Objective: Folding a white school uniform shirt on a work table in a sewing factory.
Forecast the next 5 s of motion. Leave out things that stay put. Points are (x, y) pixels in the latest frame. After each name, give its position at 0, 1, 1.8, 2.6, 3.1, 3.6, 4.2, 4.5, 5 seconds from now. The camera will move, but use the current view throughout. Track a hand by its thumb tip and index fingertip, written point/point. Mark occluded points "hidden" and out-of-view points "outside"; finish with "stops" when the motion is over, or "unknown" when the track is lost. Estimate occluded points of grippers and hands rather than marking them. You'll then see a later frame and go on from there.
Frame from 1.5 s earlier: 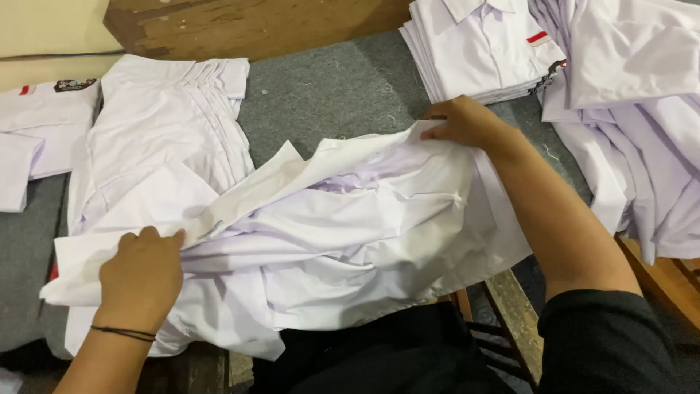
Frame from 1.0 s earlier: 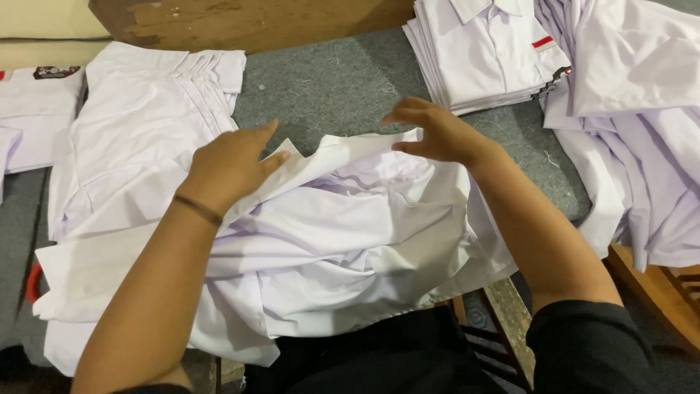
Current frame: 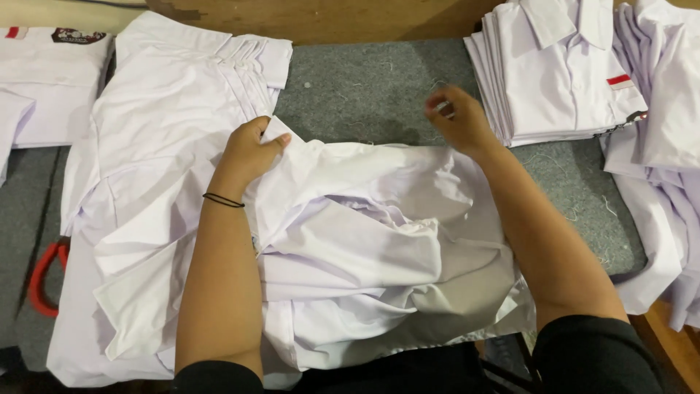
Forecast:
white school uniform shirt: (328, 257) (342, 264) stops
left hand: (283, 140)/(278, 139) (351, 181)/(349, 180) (344, 175)/(346, 172) (346, 173)/(346, 167) (347, 175)/(347, 168) (345, 176)/(346, 165) (346, 176)/(346, 166) (346, 164)/(344, 145) (366, 165)/(358, 172)
right hand: (427, 115)/(429, 105) (361, 161)/(358, 140) (402, 120)/(407, 95) (365, 152)/(364, 147) (355, 158)/(356, 146) (373, 133)/(372, 132) (383, 129)/(387, 128) (418, 147)/(415, 146) (441, 202)/(444, 191)

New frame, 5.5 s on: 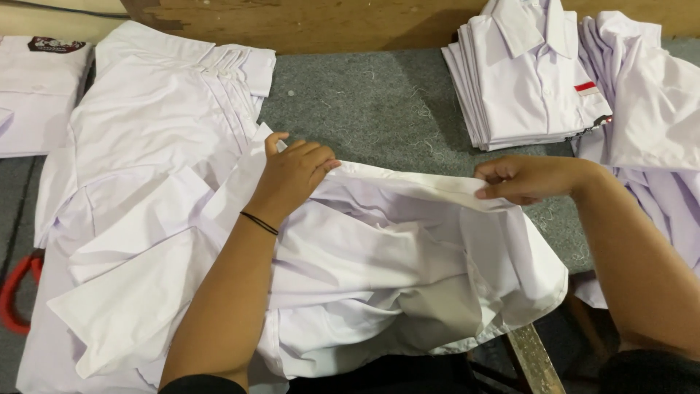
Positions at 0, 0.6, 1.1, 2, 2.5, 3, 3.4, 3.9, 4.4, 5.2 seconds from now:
white school uniform shirt: (339, 263) (358, 256) (382, 282) (337, 291) (321, 298) (313, 303) (317, 297) (319, 301) stops
left hand: (336, 162)/(327, 170) (284, 177)/(248, 156) (217, 255)/(201, 268) (209, 208)/(207, 188) (427, 246)/(411, 207) (384, 250)/(390, 218) (383, 246)/(376, 226) (379, 241)/(368, 241) stops
right hand: (480, 197)/(497, 198) (564, 151)/(572, 167) (614, 196)/(611, 191) (482, 180)/(487, 179) (478, 174)/(486, 162) (365, 196)/(360, 183) (327, 199)/(325, 186) (320, 194)/(329, 194) stops

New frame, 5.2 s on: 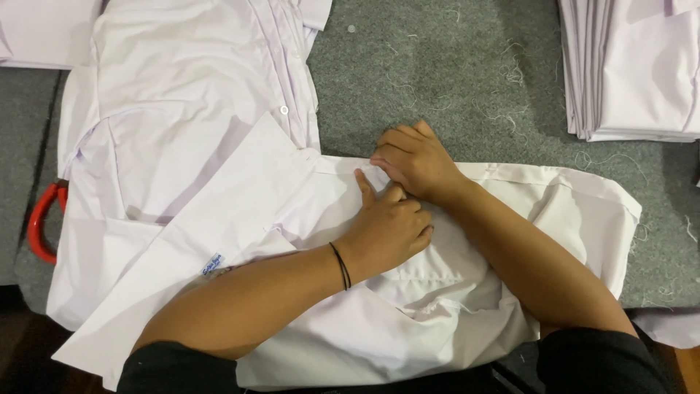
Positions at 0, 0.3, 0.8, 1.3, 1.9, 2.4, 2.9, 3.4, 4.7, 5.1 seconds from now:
white school uniform shirt: (350, 290) (350, 287) (349, 284) (356, 281) (365, 277) (363, 273) (364, 274) stops
right hand: (368, 162)/(381, 159) (414, 128)/(421, 130) (427, 172)/(434, 168) (426, 172)/(433, 161) (441, 158)/(449, 153) (491, 132)/(497, 131) (488, 172)/(493, 172) (488, 179)/(496, 174) (576, 174)/(577, 176) (571, 187)/(580, 186)

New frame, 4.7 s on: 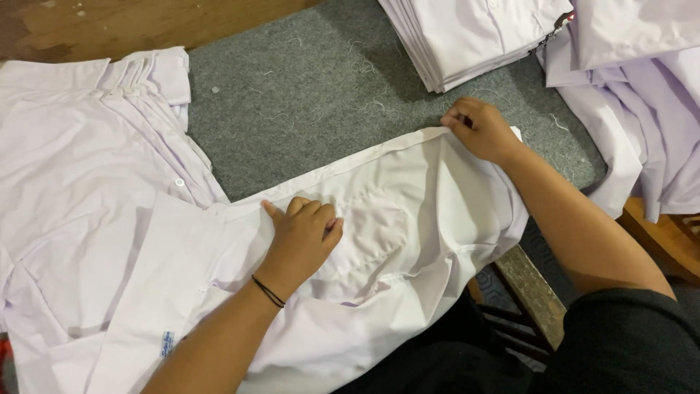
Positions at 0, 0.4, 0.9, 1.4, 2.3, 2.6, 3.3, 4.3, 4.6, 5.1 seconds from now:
white school uniform shirt: (312, 285) (313, 288) (318, 283) (323, 293) (326, 252) (307, 266) (284, 264) (285, 266) (280, 272) (282, 265)
left hand: (336, 223)/(326, 235) (336, 223)/(326, 236) (255, 224)/(252, 208) (188, 276)/(139, 255) (132, 214)/(105, 195) (160, 223)/(131, 188) (158, 194)/(148, 174) stops
right hand: (447, 121)/(448, 123) (446, 134)/(451, 130) (512, 128)/(525, 130) (543, 156)/(531, 160) (546, 89)/(534, 66) (520, 102)/(519, 82) (213, 182)/(207, 165) (223, 160)/(234, 165) (225, 143)/(231, 150) (213, 165)/(225, 165)

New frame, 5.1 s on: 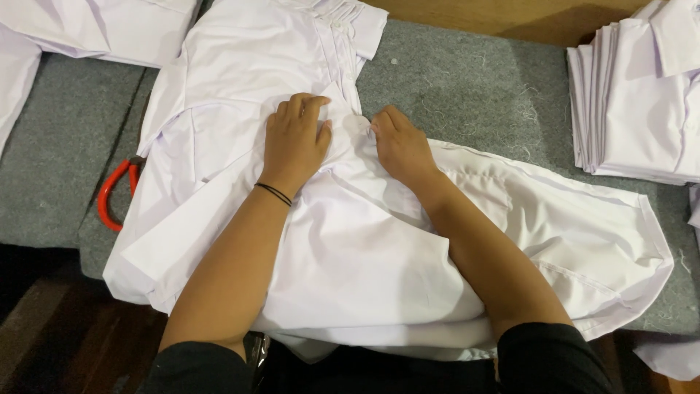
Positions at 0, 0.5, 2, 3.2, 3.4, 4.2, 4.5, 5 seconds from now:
white school uniform shirt: (377, 241) (378, 241) (380, 238) (430, 216) (448, 195) (421, 272) (411, 253) (408, 260)
left hand: (325, 123)/(325, 105) (325, 123)/(326, 104) (326, 122)/(327, 104) (328, 58)/(292, 62) outside/(284, 12) (313, 211)/(364, 187) (329, 287)/(350, 247) (369, 222)/(361, 218)
right hand: (375, 125)/(379, 130) (367, 129)/(375, 131) (375, 126)/(379, 129) (630, 197)/(633, 200) outside (650, 303)/(658, 261) (623, 309)/(619, 300) (631, 376)/(613, 358)

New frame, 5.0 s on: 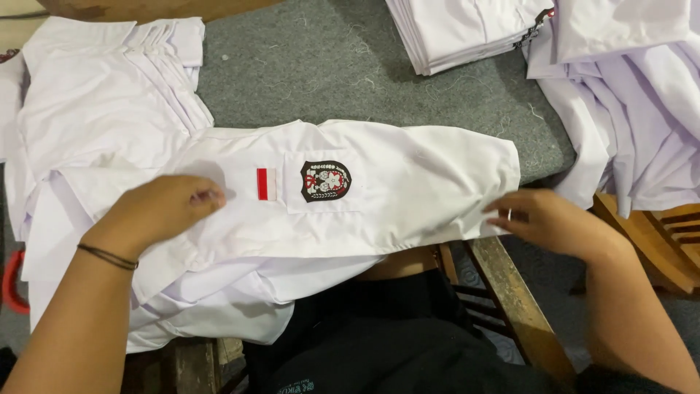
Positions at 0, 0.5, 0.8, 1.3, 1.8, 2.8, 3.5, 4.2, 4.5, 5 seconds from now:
white school uniform shirt: (290, 219) (292, 214) (296, 218) (300, 216) (304, 185) (310, 198) (327, 204) (307, 208) (309, 209) (304, 216)
left hand: (217, 202)/(222, 203) (220, 128)/(193, 160) (195, 124)/(185, 137) (204, 123)/(211, 112) (117, 88)/(135, 65) (162, 228)/(173, 235) (191, 211)/(179, 236) (216, 254)/(181, 190) (235, 300)/(237, 245) (136, 319)/(152, 311)
right hand: (492, 226)/(483, 218) (502, 144)/(490, 151) (500, 170)/(481, 172) (514, 144)/(511, 137) (527, 66)/(536, 79) (517, 90)/(522, 80) (492, 138)/(491, 148) (531, 116)/(515, 145) (487, 147)/(519, 152) (497, 148)/(517, 159)

